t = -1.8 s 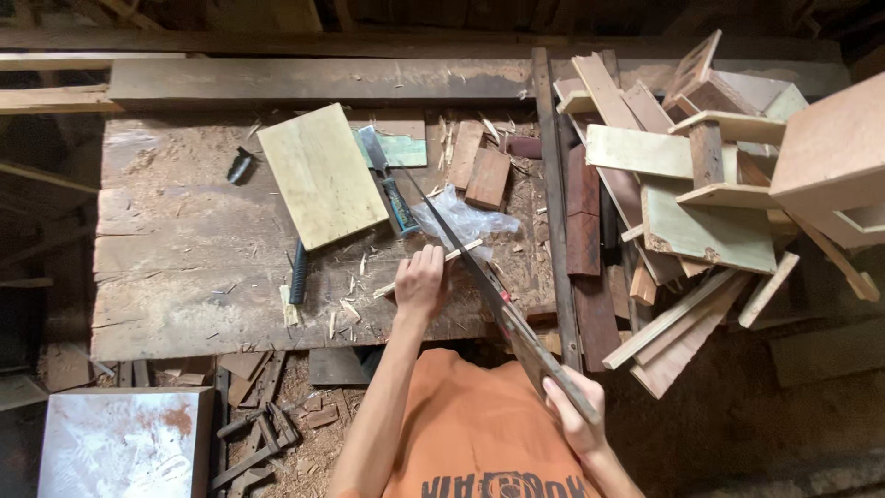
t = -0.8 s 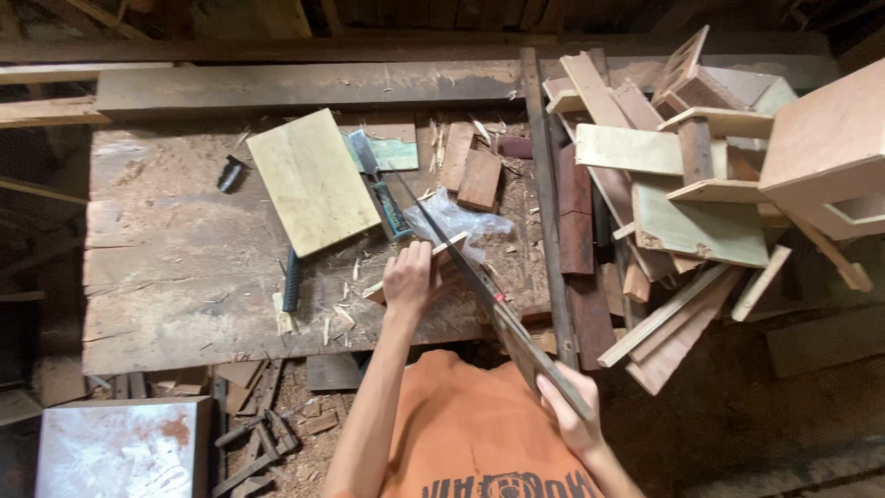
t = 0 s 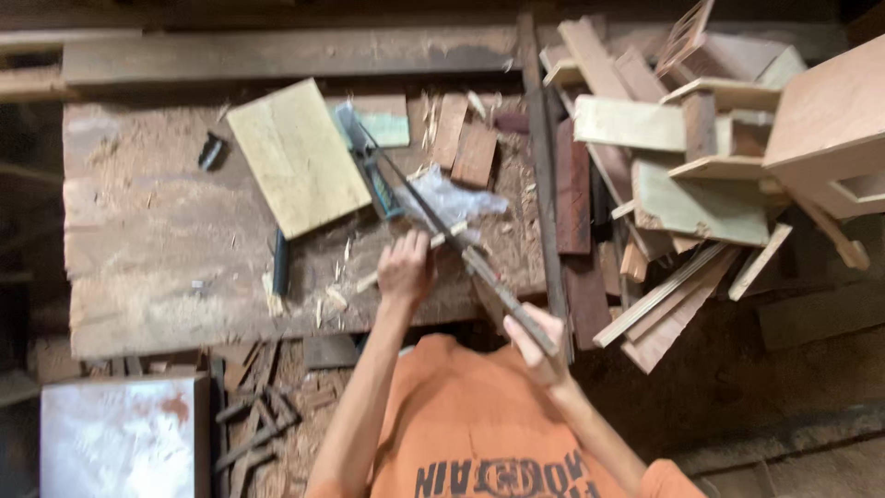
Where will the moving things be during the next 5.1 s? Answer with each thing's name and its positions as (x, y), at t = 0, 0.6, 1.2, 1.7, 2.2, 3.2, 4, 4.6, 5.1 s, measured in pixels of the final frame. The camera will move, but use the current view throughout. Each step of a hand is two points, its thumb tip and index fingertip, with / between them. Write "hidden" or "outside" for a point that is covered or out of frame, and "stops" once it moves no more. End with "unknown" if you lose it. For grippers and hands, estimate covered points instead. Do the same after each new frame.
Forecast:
hand saw with wooden handle: (463, 255) (459, 256) (476, 269) (474, 275) (465, 256) (466, 250) stops
left hand: (428, 240)/(424, 243) (420, 239)/(416, 241) (432, 222)/(416, 235) (427, 234)/(421, 240) (428, 233)/(420, 239) (427, 229)/(422, 230) (438, 240)/(432, 243) (438, 236)/(430, 239) (426, 234)/(428, 226)
right hand: (513, 322)/(519, 335) (512, 322)/(516, 336) (527, 344)/(530, 360) (523, 343)/(524, 355) (512, 327)/(515, 341) (518, 330)/(520, 343) stops

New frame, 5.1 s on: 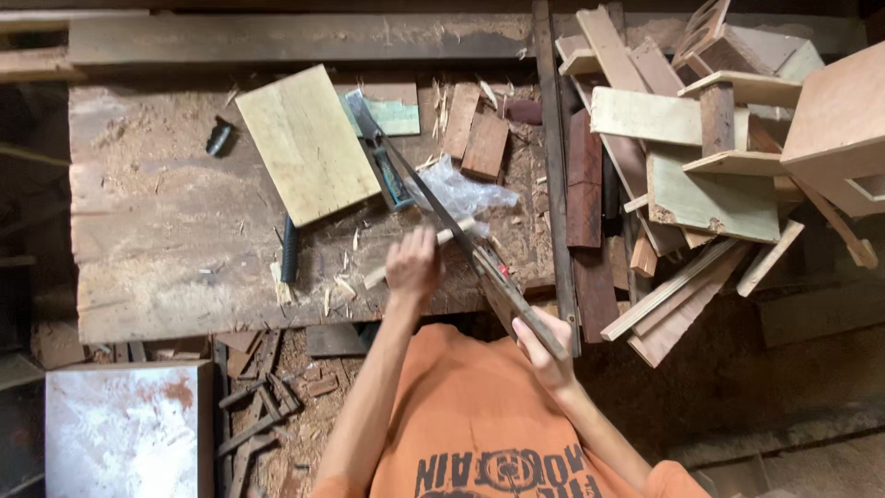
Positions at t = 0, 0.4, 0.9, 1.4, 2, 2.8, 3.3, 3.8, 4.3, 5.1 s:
hand saw with wooden handle: (470, 248) (484, 269) (485, 274) (489, 279) (482, 275) (486, 267) (490, 279) (478, 257) (482, 267) (466, 247)
right hand: (521, 326)/(523, 341) (537, 341)/(540, 357) (541, 355)/(544, 372) (548, 353)/(550, 366) (536, 356)/(536, 369) (531, 346)/(532, 360) (539, 354)/(533, 362) (531, 333)/(532, 352) (534, 339)/(527, 346) (511, 323)/(514, 336)

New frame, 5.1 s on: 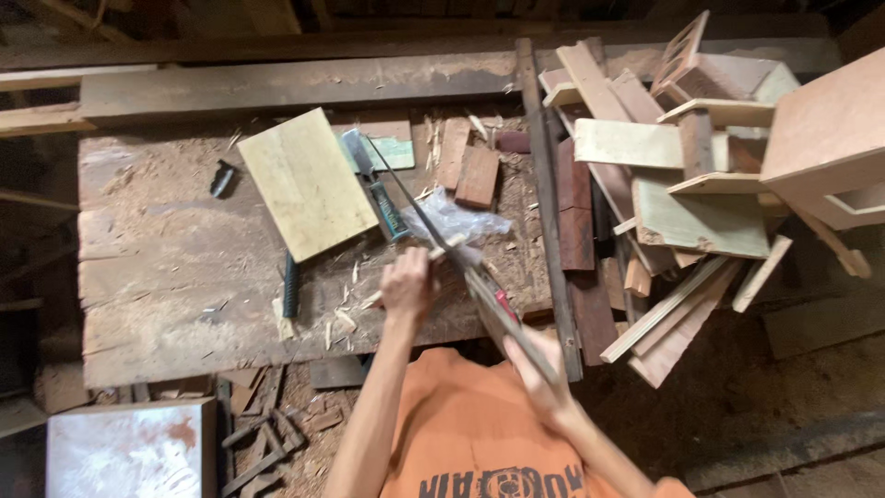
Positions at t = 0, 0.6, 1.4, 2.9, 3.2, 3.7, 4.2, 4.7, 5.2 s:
hand saw with wooden handle: (465, 271) (479, 305) (458, 270) (460, 276) (481, 306) (484, 309) (484, 310) (485, 307) (477, 299)
right hand: (511, 344)/(514, 357) (533, 379)/(531, 388) (511, 347)/(512, 357) (512, 348)/(515, 362) (534, 381)/(531, 393) (534, 382)/(533, 395) (533, 381)/(534, 395) (533, 383)/(533, 397) (523, 372)/(520, 380)

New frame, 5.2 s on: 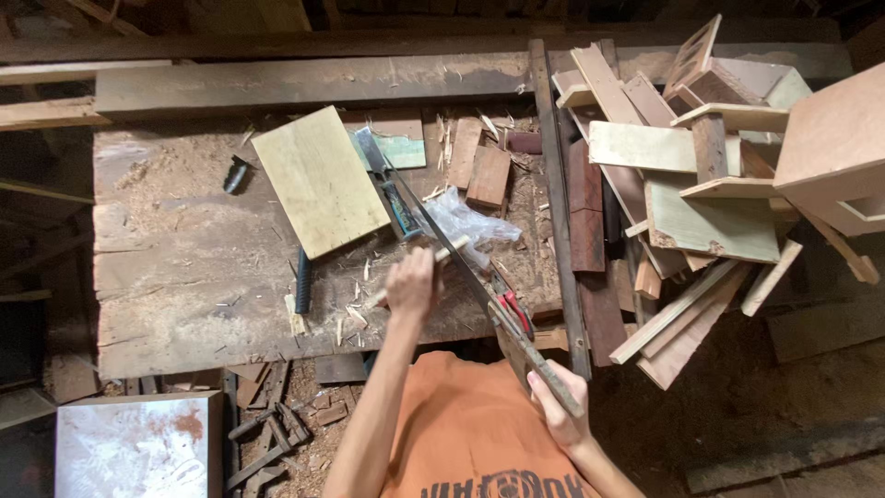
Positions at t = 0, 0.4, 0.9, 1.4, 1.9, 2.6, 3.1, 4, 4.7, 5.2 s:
hand saw with wooden handle: (484, 297) (470, 270) (480, 284) (462, 277) (471, 297) (445, 256) (446, 260) (463, 286) (445, 255) (445, 256)
small thin wooden board: (418, 274) (420, 268) (422, 272) (409, 265) (405, 267) (408, 268) (405, 266) stops
left hand: (431, 254)/(428, 263) (435, 250)/(432, 250) (438, 254)/(434, 260) (420, 256)/(419, 257) (415, 252)/(416, 252) (423, 254)/(419, 253) (419, 249)/(418, 250) (421, 253)/(417, 257) (416, 246)/(411, 248) (417, 251)/(412, 249)
right hand: (529, 370)/(526, 378) (510, 347)/(508, 356) (528, 362)/(530, 376) (511, 356)/(514, 367) (518, 369)/(516, 381) (491, 329)/(492, 341) (499, 337)/(501, 349) (511, 356)/(508, 365) (493, 330)/(495, 341) (492, 333)/(496, 345)

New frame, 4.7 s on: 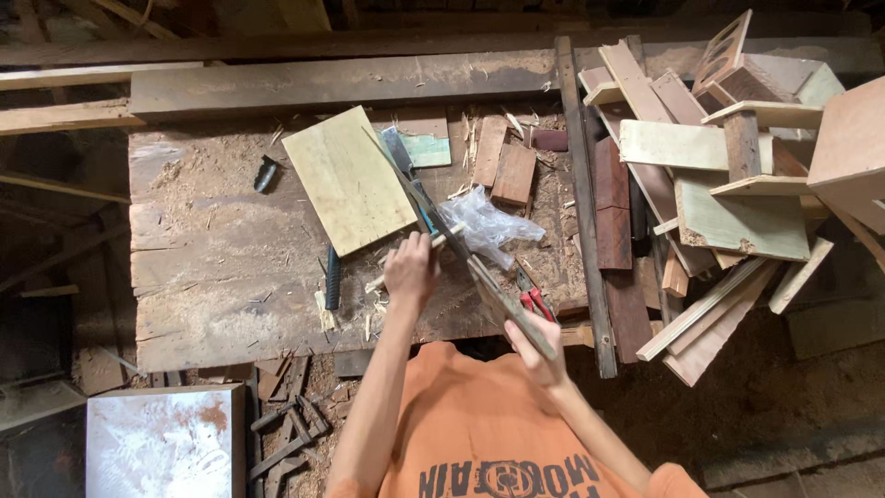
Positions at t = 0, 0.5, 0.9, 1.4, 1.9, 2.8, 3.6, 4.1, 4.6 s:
hand saw with wooden handle: (465, 255) (465, 256) (470, 270) (470, 269) (472, 271) (477, 282) stops
right hand: (513, 330)/(515, 341) (512, 333)/(516, 345) (521, 339)/(527, 351) (520, 340)/(523, 349) (521, 343)/(526, 354) (526, 354)/(525, 363) (517, 349)/(518, 357) (515, 352)/(516, 361) (518, 358)/(519, 371)

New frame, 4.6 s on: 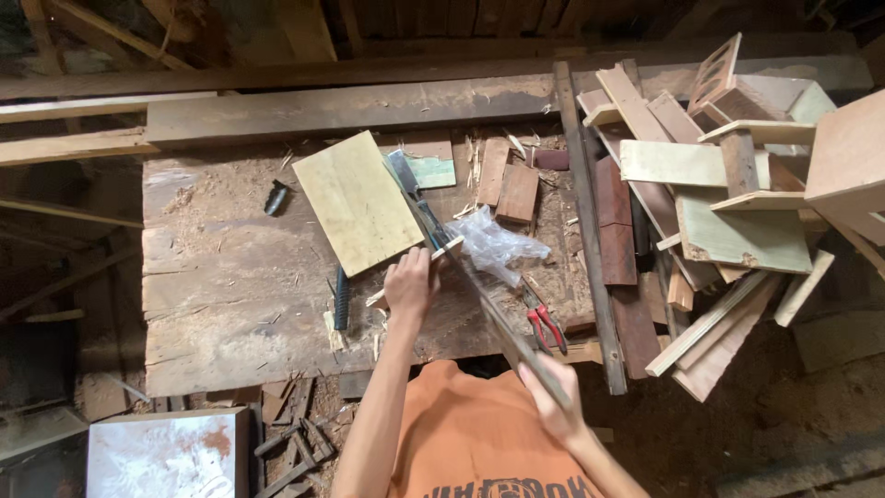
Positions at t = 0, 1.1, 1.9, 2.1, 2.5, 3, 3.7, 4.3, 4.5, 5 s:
hand saw with wooden handle: (480, 292) (488, 310) (463, 265) (481, 298) (464, 266) (463, 268) (476, 290) (487, 309) (473, 285) (479, 292)
right hand: (524, 368)/(526, 381) (536, 384)/(534, 390) (511, 339)/(512, 345) (526, 366)/(524, 375) (508, 343)/(512, 355) (512, 345)/(516, 358) (523, 364)/(527, 375) (535, 377)/(534, 384) (522, 360)/(522, 370) (525, 365)/(526, 376)

